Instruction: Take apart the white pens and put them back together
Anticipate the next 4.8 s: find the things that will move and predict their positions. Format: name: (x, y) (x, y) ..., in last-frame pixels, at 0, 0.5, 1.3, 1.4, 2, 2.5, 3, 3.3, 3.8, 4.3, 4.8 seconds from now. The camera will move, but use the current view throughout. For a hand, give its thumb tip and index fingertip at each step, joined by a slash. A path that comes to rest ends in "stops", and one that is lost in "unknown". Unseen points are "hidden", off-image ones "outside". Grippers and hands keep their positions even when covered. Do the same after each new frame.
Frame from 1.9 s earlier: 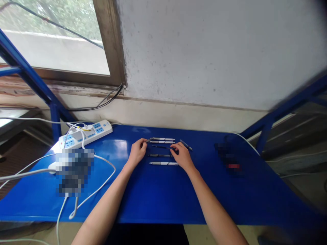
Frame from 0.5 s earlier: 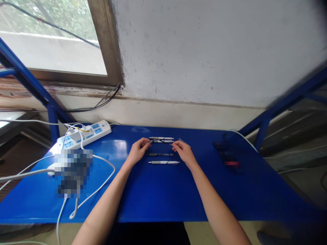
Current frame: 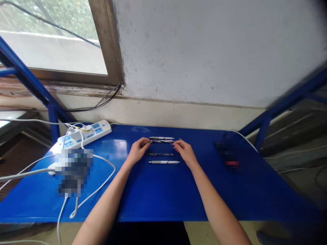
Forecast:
black pen: (153, 142) (155, 146) (153, 139) (153, 139) (156, 141) (159, 144) (160, 142) stops
thin pen refill: (165, 142) (163, 146) (161, 137) (160, 136) hidden hidden hidden hidden hidden hidden hidden
translucent pen barrel: (185, 143) (185, 143) (181, 138) (175, 138) (169, 142) hidden hidden hidden hidden hidden hidden
left hand: (150, 143)/(151, 142) (152, 143)/(153, 150) (150, 140)/(149, 140) (149, 140)/(149, 141) (151, 142)/(151, 141) (151, 141)/(151, 151) (150, 139)/(152, 144) (152, 141)/(152, 141) (150, 139)/(151, 143) (152, 142)/(153, 148) (154, 144)/(153, 142)
right hand: (174, 143)/(174, 145) (168, 145)/(167, 150) (185, 140)/(181, 141) (181, 140)/(176, 142) (175, 142)/(171, 143) (173, 143)/(170, 142) (173, 142)/(171, 146) (173, 143)/(171, 146) (174, 142)/(172, 142) stops

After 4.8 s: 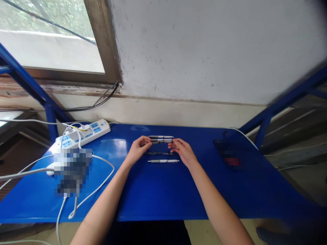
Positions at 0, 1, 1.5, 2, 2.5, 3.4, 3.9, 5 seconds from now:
left hand: (152, 143)/(152, 141) (152, 143)/(152, 140) (153, 144)/(153, 142) (150, 147)/(151, 146) (146, 147)/(150, 145) (147, 147)/(150, 145) (147, 146)/(150, 141) (155, 149)/(157, 149)
right hand: (174, 140)/(172, 141) (181, 138)/(173, 138) (181, 139)/(175, 139) (170, 147)/(168, 146) (172, 146)/(170, 146) (175, 145)/(172, 146) (174, 144)/(170, 144) (167, 147)/(166, 151)

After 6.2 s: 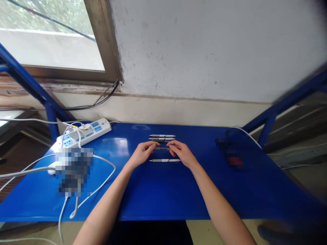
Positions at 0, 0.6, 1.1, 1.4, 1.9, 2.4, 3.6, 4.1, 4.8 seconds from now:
left hand: (156, 145)/(160, 146) (157, 143)/(157, 143) (159, 147)/(159, 146) (158, 148)/(160, 148) (161, 151)/(162, 148) (160, 149)/(161, 153) (158, 146)/(159, 151) (158, 146)/(158, 150) (157, 145)/(157, 149)
right hand: (170, 146)/(167, 146) (171, 142)/(168, 147) (174, 139)/(182, 151) (173, 140)/(182, 151) (174, 141)/(181, 152) (174, 141)/(181, 153) (170, 143)/(171, 149) (170, 144)/(168, 148) (169, 147)/(167, 147)

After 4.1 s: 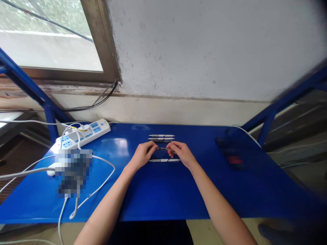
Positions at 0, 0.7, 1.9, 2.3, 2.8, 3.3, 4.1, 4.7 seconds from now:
black pen: (162, 148) (161, 146) (148, 140) (150, 140) stops
left hand: (157, 146)/(157, 150) (156, 145)/(156, 148) (148, 140)/(149, 143) (150, 140)/(152, 140) (151, 142)/(151, 136) (151, 141)/(150, 137) (150, 140)/(151, 138) (152, 141)/(150, 140)
right hand: (169, 144)/(167, 148) (168, 147)/(166, 146) (173, 147)/(170, 147) (175, 140)/(171, 140) (178, 138)/(174, 137) (174, 142)/(172, 139) (178, 139)/(177, 138) (179, 145)/(178, 144)

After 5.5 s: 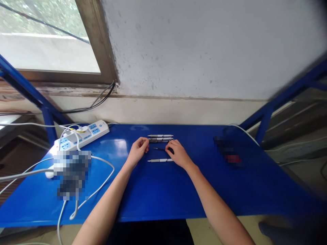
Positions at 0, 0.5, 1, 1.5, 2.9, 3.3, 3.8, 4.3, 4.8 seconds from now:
black pen: (149, 140) (152, 141) (153, 142) (153, 144) (154, 141) (156, 142) (162, 144) stops
thin pen refill: (161, 149) (160, 144) (162, 143) (159, 144) (162, 139) hidden hidden hidden hidden
translucent pen barrel: hidden hidden hidden hidden (174, 137) (168, 142) hidden hidden hidden
left hand: (150, 140)/(149, 143) (152, 144)/(150, 142) (153, 144)/(152, 142) (154, 145)/(154, 146) (152, 143)/(153, 143) (152, 144)/(154, 143) (153, 144)/(155, 144) (152, 143)/(155, 144) (155, 145)/(155, 142)
right hand: (167, 149)/(166, 151) (167, 146)/(166, 148) (170, 144)/(169, 147) (172, 141)/(171, 142) (179, 137)/(175, 140) (174, 142)/(171, 144) (174, 143)/(171, 144) (171, 142)/(167, 143) (174, 141)/(170, 142)

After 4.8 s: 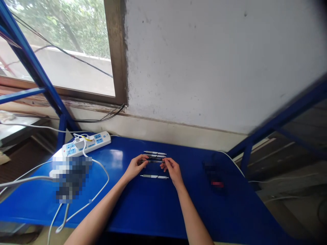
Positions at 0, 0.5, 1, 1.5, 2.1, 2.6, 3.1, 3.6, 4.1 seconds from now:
right hand: (166, 160)/(163, 160) (163, 162)/(161, 162) (164, 161)/(160, 164) (165, 160)/(163, 166) (167, 159)/(164, 165) (166, 160)/(163, 166) (166, 159)/(163, 168) (168, 159)/(164, 162) (172, 159)/(164, 158)

